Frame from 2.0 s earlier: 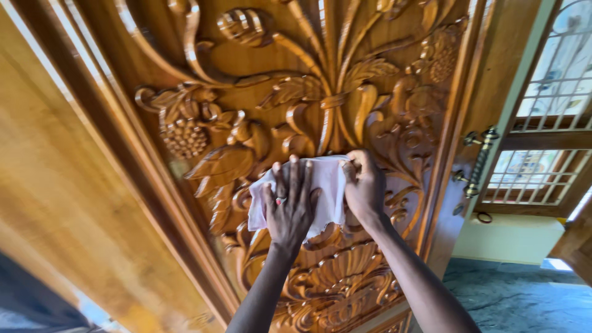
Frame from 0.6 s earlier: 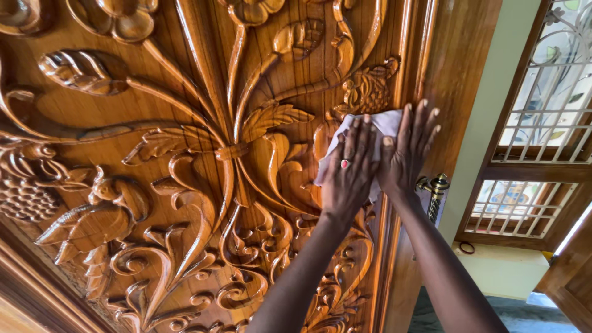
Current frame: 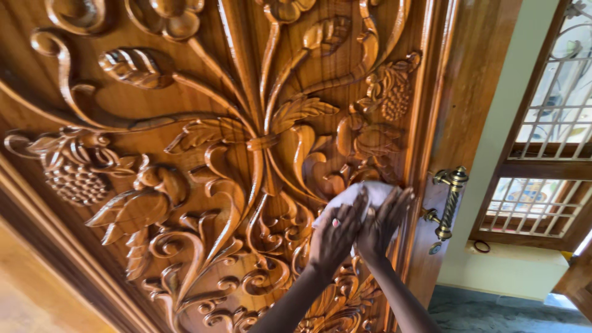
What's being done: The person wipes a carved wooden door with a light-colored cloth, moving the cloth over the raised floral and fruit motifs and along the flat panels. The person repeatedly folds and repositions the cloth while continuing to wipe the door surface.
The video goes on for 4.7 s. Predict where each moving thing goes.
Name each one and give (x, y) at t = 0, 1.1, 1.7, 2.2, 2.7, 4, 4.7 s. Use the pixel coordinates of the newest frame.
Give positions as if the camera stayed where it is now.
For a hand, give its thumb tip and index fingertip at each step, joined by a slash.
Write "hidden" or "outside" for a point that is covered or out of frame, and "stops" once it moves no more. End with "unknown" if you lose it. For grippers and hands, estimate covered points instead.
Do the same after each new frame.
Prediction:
pale pink cloth: (359, 205) (290, 209) (142, 260) (171, 260) (147, 261) (67, 297) (33, 304)
left hand: (353, 228)/(363, 200) (287, 230)/(283, 204) (124, 300)/(112, 273) (134, 283)/(105, 266) (107, 290)/(89, 276) (82, 298)/(52, 278) (39, 314)/outside
right hand: (370, 208)/(397, 188) (299, 209)/(314, 184) (126, 276)/(127, 244) (165, 271)/(165, 233) (134, 279)/(135, 245) (78, 316)/(58, 290) (42, 316)/(25, 284)

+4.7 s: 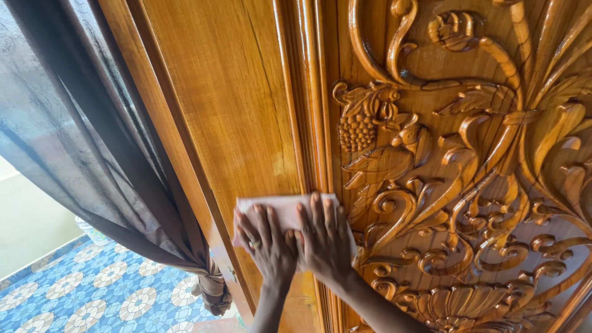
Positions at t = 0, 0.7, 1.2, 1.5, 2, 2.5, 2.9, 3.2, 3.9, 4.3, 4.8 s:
pale pink cloth: (292, 222) (322, 239) (406, 205) (408, 208) (432, 222) (504, 217) (511, 211) (558, 196) outside outside outside
left hand: (290, 231)/(267, 211) (338, 251)/(320, 225) (432, 218)/(424, 186) (419, 225)/(428, 193) (444, 227)/(431, 192) (485, 235)/(505, 204) (485, 232)/(505, 203) (542, 224)/(568, 193) outside outside outside
right hand: (298, 234)/(302, 205) (345, 246)/(347, 219) (442, 215)/(466, 189) (437, 222)/(449, 217) (480, 211)/(494, 204) (503, 236)/(529, 212) (514, 231)/(547, 201) (573, 217)/outside outside outside outside

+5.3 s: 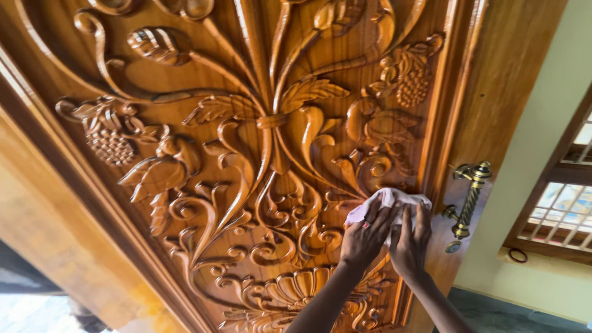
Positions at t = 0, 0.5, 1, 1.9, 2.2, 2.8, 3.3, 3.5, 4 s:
pale pink cloth: (388, 209) (327, 225) (262, 234) (159, 258) (122, 276) (50, 221) (105, 275) (146, 295) (187, 280)
left hand: (385, 230)/(395, 207) (294, 261)/(297, 235) (149, 288)/(113, 279) (145, 290)/(126, 279) (154, 288)/(125, 284) (147, 291)/(133, 279) (147, 327)/(128, 316) outside (191, 291)/(162, 278)
right hand: (395, 227)/(409, 207) (315, 239)/(328, 213) (245, 250)/(255, 221) (143, 277)/(127, 262) (113, 303)/(93, 279) (37, 254)/outside (87, 302)/(64, 273) (128, 311)/(118, 284) (203, 274)/(212, 247)

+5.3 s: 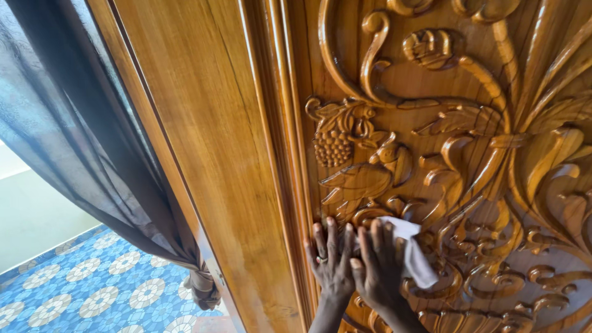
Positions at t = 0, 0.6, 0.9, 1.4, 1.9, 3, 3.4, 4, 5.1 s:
pale pink cloth: (393, 248) (330, 235) (328, 243) (336, 244) (381, 235) (518, 269) (530, 270) (588, 273) outside
left hand: (355, 250)/(346, 223) (319, 271)/(299, 266) (339, 257)/(317, 225) (348, 266)/(327, 233) (402, 261)/(379, 223) (567, 308)/(565, 267) (542, 279)/(533, 245) outside/(577, 241) outside
right hand: (356, 260)/(365, 229) (314, 231)/(330, 205) (318, 240)/(324, 216) (320, 249)/(322, 222) (367, 243)/(372, 213) (559, 287)/(578, 268) (536, 276)/(556, 252) (591, 278)/outside outside

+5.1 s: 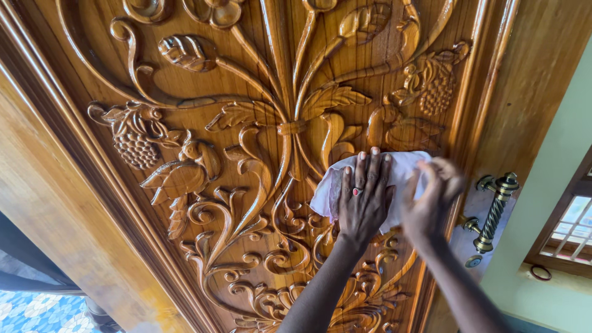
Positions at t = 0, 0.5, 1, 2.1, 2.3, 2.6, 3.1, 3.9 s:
pale pink cloth: (375, 187) (387, 182) (430, 187) (336, 242) (337, 244) (271, 255) (223, 265) (172, 269)
left hand: (390, 189)/(384, 156) (396, 187)/(393, 157) (438, 200)/(447, 170) (340, 274)/(342, 240) (310, 276)/(305, 244) (255, 276)/(235, 252) (247, 276)/(215, 259) (174, 273)/(145, 255)
right hand: (413, 175)/(422, 167) (405, 177)/(428, 148) (459, 174)/(477, 148) (313, 243)/(340, 216) (311, 249)/(333, 222) (245, 264)/(253, 239) (202, 281)/(213, 247) (146, 285)/(133, 260)

